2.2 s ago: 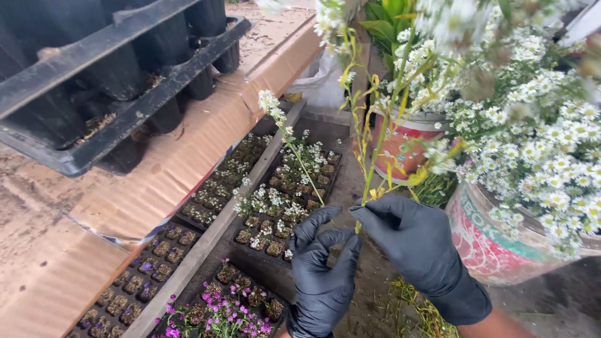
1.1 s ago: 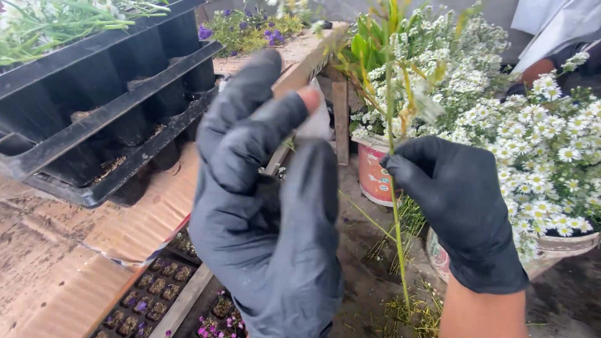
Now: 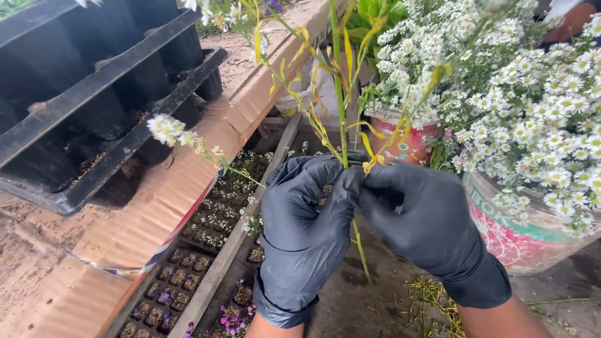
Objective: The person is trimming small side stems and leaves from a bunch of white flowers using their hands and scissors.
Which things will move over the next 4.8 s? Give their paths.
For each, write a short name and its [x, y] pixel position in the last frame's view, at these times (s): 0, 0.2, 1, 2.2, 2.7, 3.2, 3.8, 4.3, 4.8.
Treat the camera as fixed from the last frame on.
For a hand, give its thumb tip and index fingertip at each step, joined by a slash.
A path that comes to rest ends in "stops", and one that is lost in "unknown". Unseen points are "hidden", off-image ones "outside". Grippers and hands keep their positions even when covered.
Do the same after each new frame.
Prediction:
white aster flower stem with yellow leaves: [343, 131] [339, 131] [331, 129] [331, 127] [329, 129] [335, 130] [358, 133] [351, 131] [345, 131]
left hand: [353, 169]/[363, 168] [355, 166]/[366, 162] [354, 160]/[363, 182] [346, 157]/[357, 159] [349, 157]/[358, 167] [350, 159]/[361, 157] [371, 167]/[369, 160] [373, 167]/[375, 159] [367, 175]/[367, 162]
right hand: [357, 194]/[356, 188] [374, 170]/[380, 158] [387, 187]/[378, 195] [365, 209]/[363, 203] [364, 199]/[379, 211] [389, 167]/[400, 161] [393, 154]/[393, 156] [391, 153]/[389, 149] [390, 155]/[386, 149]

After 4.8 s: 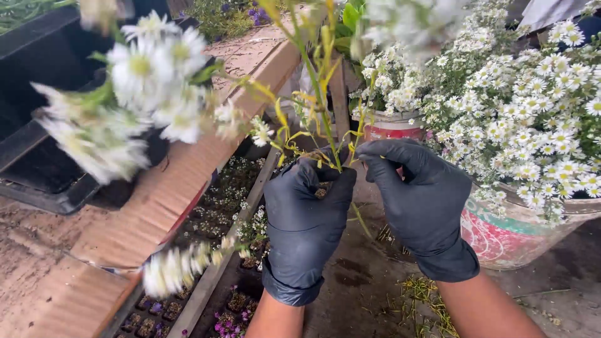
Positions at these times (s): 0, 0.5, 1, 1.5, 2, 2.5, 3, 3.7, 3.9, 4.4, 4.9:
white aster flower stem with yellow leaves: [329, 131] [330, 129] [336, 126] [346, 125] [341, 130] [346, 129] [349, 126] [342, 130] [340, 133] [329, 137] [321, 134]
left hand: [350, 171]/[350, 159] [339, 163]/[345, 161] [344, 164]/[343, 173] [350, 167]/[350, 173] [356, 166]/[348, 174] [345, 170]/[349, 181] [347, 173]/[347, 170] [370, 173]/[362, 190] [370, 184]/[364, 139] [370, 183]/[351, 195] [353, 173]/[345, 189]
right hand: [371, 153]/[367, 147] [360, 159]/[355, 156] [367, 150]/[363, 153] [361, 160]/[356, 159] [366, 160]/[372, 151] [368, 155]/[364, 145] [359, 164]/[362, 157] [382, 161]/[381, 159] [373, 169]/[364, 149] [376, 176]/[373, 179] [393, 169]/[402, 161]

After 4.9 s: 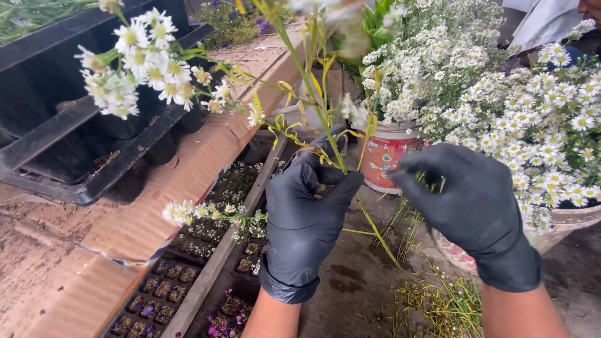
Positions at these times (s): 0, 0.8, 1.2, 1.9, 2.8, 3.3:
white aster flower stem with yellow leaves: [329, 136] [346, 139] [351, 137] [349, 136] [342, 136] [341, 137]
left hand: [357, 174]/[350, 189] [371, 184]/[353, 194] [371, 186]/[385, 160] [380, 169]/[380, 155] [372, 175]/[370, 157] [375, 176]/[376, 163]
right hand: [393, 172]/[402, 165] [406, 154]/[408, 130] [393, 147]/[383, 149] [393, 165]/[377, 171] [380, 160]/[391, 132] [375, 164]/[389, 139]

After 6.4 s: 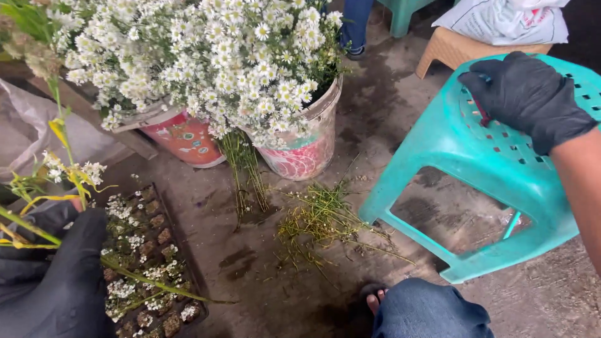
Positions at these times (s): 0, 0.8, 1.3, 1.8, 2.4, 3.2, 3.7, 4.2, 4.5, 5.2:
white aster flower stem with yellow leaves: hidden [28, 232] [23, 228] [44, 210] [49, 194] [56, 180] [69, 172] [74, 171] [66, 176] [80, 175]
blue-handled scissors with red cord: [479, 101] [522, 110] [325, 175] [187, 195] [147, 205] [98, 227] [90, 233] [117, 215] [151, 189] [105, 216]
right hand: [471, 76]/[484, 80] [502, 112]/[498, 92] [340, 209]/[315, 161] [216, 223]/[179, 180] [155, 212]/[152, 210] [123, 222]/[126, 255] [101, 218]/[140, 287] [132, 218]/[155, 263] [160, 197]/[162, 206] [128, 220]/[138, 256]

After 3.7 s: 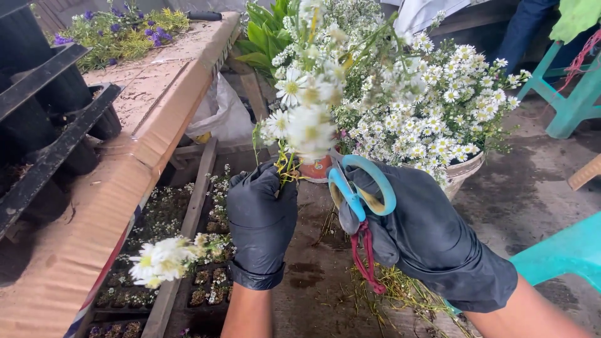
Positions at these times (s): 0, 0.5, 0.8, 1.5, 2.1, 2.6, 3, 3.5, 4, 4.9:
blue-handled scissors with red cord: [340, 171] [341, 170] [356, 165] [341, 167] [349, 165] [339, 175] [328, 173] [332, 162] [334, 165] [348, 139]
left hand: [292, 179]/[296, 168] [291, 179]/[280, 199] [292, 175]/[270, 203] [293, 177]/[291, 185] [300, 172]/[289, 189] [310, 176]/[304, 163] [313, 179]/[309, 164] [317, 176]/[315, 166] [318, 177]/[313, 179] [311, 177]/[309, 167]
right hand: [363, 164]/[337, 219] [352, 175]/[341, 212] [365, 172]/[350, 180] [364, 173]/[333, 202] [362, 172]/[344, 203] [342, 187]/[331, 192] [336, 189]/[323, 181] [336, 172]/[322, 185] [344, 175]/[324, 186] [344, 169]/[368, 127]

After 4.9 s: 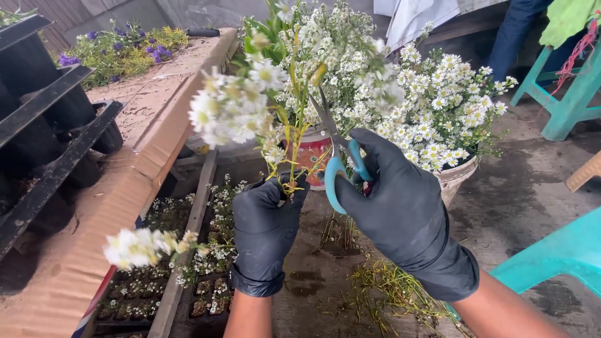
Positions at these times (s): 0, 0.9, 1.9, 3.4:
white aster flower stem with yellow leaves: [295, 148] [299, 147] [306, 146] [309, 150]
blue-handled scissors with red cord: [338, 146] [338, 153] [339, 159] [346, 165]
left hand: [305, 183]/[303, 174] [300, 187]/[300, 190] [306, 187]/[304, 180] [298, 190]/[298, 196]
right hand: [335, 174]/[357, 134] [335, 175]/[348, 138] [341, 169]/[333, 152] [347, 172]/[333, 176]

